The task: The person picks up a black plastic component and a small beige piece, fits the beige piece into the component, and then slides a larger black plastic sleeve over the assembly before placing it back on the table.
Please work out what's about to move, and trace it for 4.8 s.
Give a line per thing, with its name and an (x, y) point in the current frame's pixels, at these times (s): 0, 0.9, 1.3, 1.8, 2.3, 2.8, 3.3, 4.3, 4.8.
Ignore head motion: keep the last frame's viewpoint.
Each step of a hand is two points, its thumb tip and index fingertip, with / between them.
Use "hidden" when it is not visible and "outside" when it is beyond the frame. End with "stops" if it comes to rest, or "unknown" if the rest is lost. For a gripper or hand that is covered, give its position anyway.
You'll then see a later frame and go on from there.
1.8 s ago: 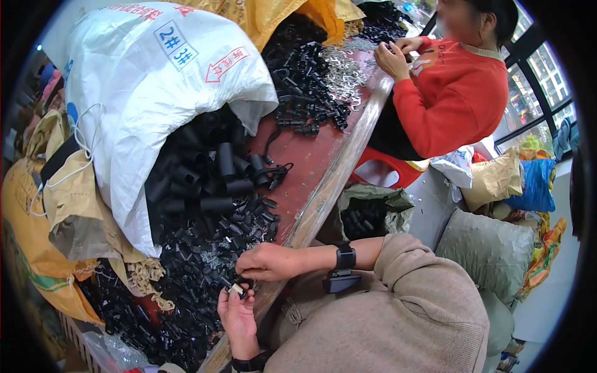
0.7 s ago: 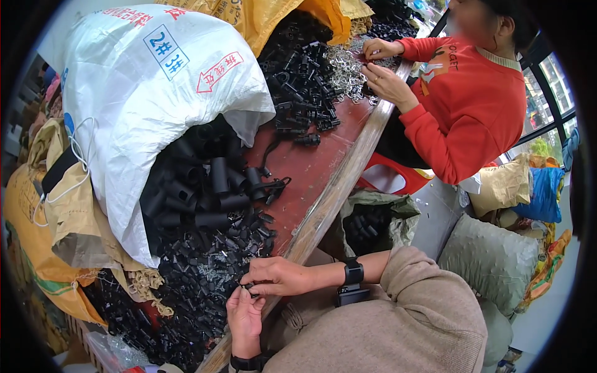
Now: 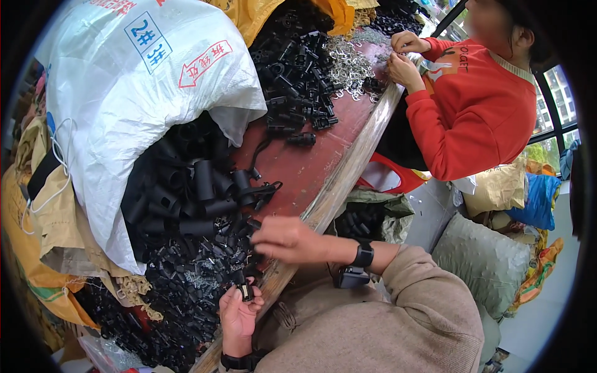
black plastic component: (243, 285) (245, 285) (247, 286) (250, 287) (241, 304) (236, 308) (231, 307) (247, 307) (246, 302)
small beige piece: (246, 292) (244, 290) (246, 290) (252, 294) (241, 310) (236, 314) (227, 311) (243, 310) (243, 305)
large black plastic sleeve: (220, 208) (220, 208) (220, 208) (220, 208) (220, 208) (254, 210) (241, 306) (247, 318) (248, 310)
left hand: (238, 289)/(248, 279) (237, 290)/(245, 279) (236, 288)/(244, 278) (246, 295)/(250, 284) (237, 313)/(238, 302) (232, 317)/(232, 306) (225, 317)/(224, 301) (244, 314)/(243, 302) (242, 308)/(243, 298)
right hand: (261, 249)/(257, 240) (258, 202)/(254, 191) (414, 145)/(415, 141) (283, 201)/(278, 190) (256, 196)/(246, 176) (275, 186)/(269, 166) (236, 286)/(234, 284) (235, 308)/(244, 297) (237, 295)/(239, 288)

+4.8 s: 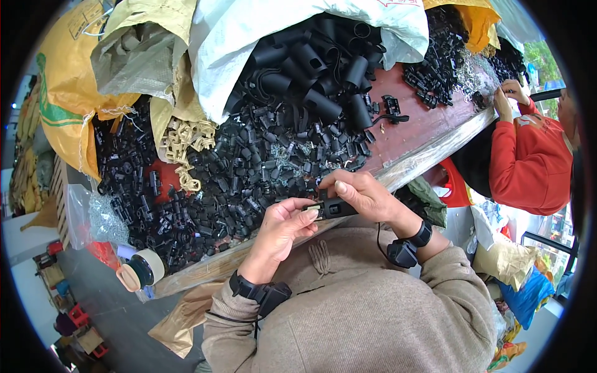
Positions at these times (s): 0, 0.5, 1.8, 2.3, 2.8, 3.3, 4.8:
black plastic component: (319, 207) (323, 209) (312, 203) (293, 188) (300, 199) (304, 194) (316, 207)
small beige piece: (313, 209) (317, 209) hidden (281, 192) (291, 197) (300, 201) (307, 210)
large black plastic sleeve: (339, 208) (340, 209) (336, 208) (367, 148) (368, 153) (368, 153) (369, 173)
left hand: (314, 210)/(314, 203) (320, 208)/(318, 201) (321, 206)/(316, 184) (280, 191)/(280, 180) (296, 204)/(297, 192) (297, 204)/(296, 187) (308, 212)/(310, 197)
right hand: (338, 186)/(325, 187) (335, 185)/(326, 189) (345, 185)/(330, 183) (363, 153)/(365, 136) (313, 205)/(306, 190) (315, 201)/(319, 196) (368, 186)/(366, 160)

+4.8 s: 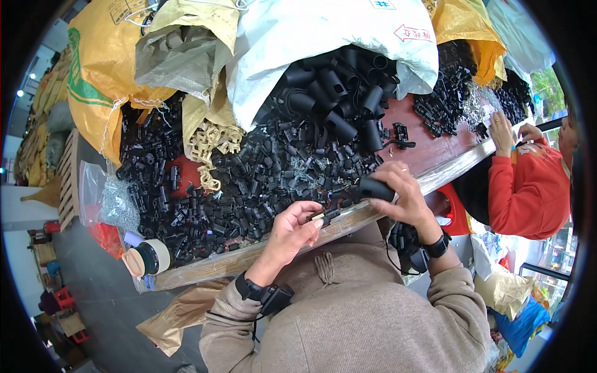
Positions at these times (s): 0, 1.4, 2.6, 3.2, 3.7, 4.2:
large black plastic sleeve: (377, 189) (355, 239) hidden hidden hidden hidden
black plastic component: hidden hidden hidden (246, 179) (255, 190) (261, 184)
left hand: (319, 220)/(322, 208) (334, 226)/(332, 203) (258, 179)/(254, 160) (241, 184)/(240, 175) (247, 188)/(253, 176) (258, 194)/(259, 177)
right hand: (375, 202)/(375, 178) (361, 269)/(322, 226) (426, 222)/(427, 218) (305, 219)/(305, 216) (303, 217)/(307, 216) (300, 214)/(303, 212)

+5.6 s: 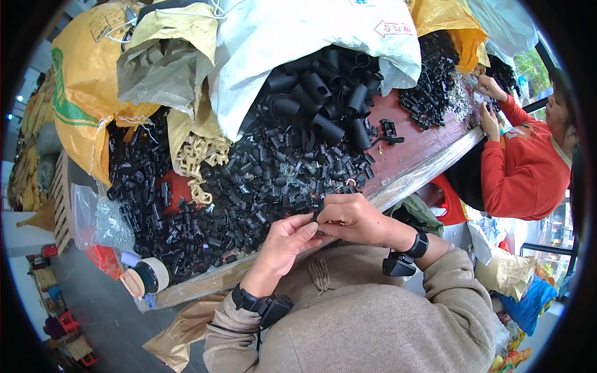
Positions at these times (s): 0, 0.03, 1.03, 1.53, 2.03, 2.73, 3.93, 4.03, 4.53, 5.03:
black plastic component: (317, 214) (318, 213) (317, 212) (316, 211) (319, 210) (320, 208) (314, 201) (315, 201) (317, 199) (316, 204)
left hand: (313, 222)/(319, 214) (313, 222)/(320, 214) (307, 219)/(316, 211) (306, 219)/(315, 212) (309, 217)/(318, 211) (310, 216)/(318, 209) (305, 210)/(313, 203) (305, 209)/(313, 203) (308, 209)/(316, 198) (307, 214)/(317, 204)
right hand: (327, 226)/(331, 222) (328, 225)/(331, 221) (358, 183)/(357, 176) (355, 178)/(358, 172) (353, 184)/(354, 173) (351, 182)/(353, 171) (352, 181)/(352, 174) (352, 179)/(351, 173) (331, 195)/(325, 202) (331, 204)/(334, 206)

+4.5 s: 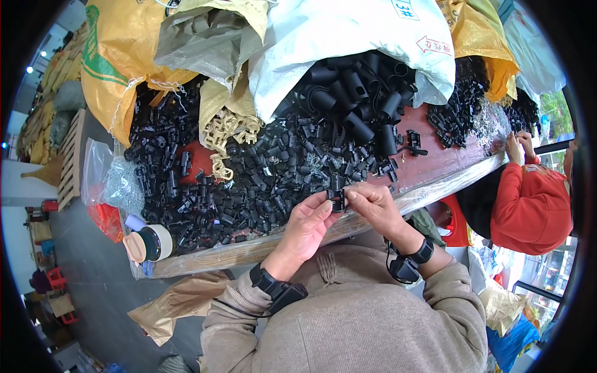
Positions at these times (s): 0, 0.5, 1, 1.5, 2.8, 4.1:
black plastic component: (337, 195) (335, 199) (338, 208) (341, 216) (363, 197) (343, 187)
left hand: (326, 203)/(336, 194) (325, 208)/(336, 200) (329, 214)/(335, 205) (332, 215)/(339, 210) (358, 209)/(361, 197) (339, 195)/(339, 189)
right hand: (350, 193)/(343, 199) (349, 201)/(351, 204) (344, 215)/(350, 213) (349, 217)/(353, 216) (362, 192)/(366, 183) (357, 190)/(366, 182)

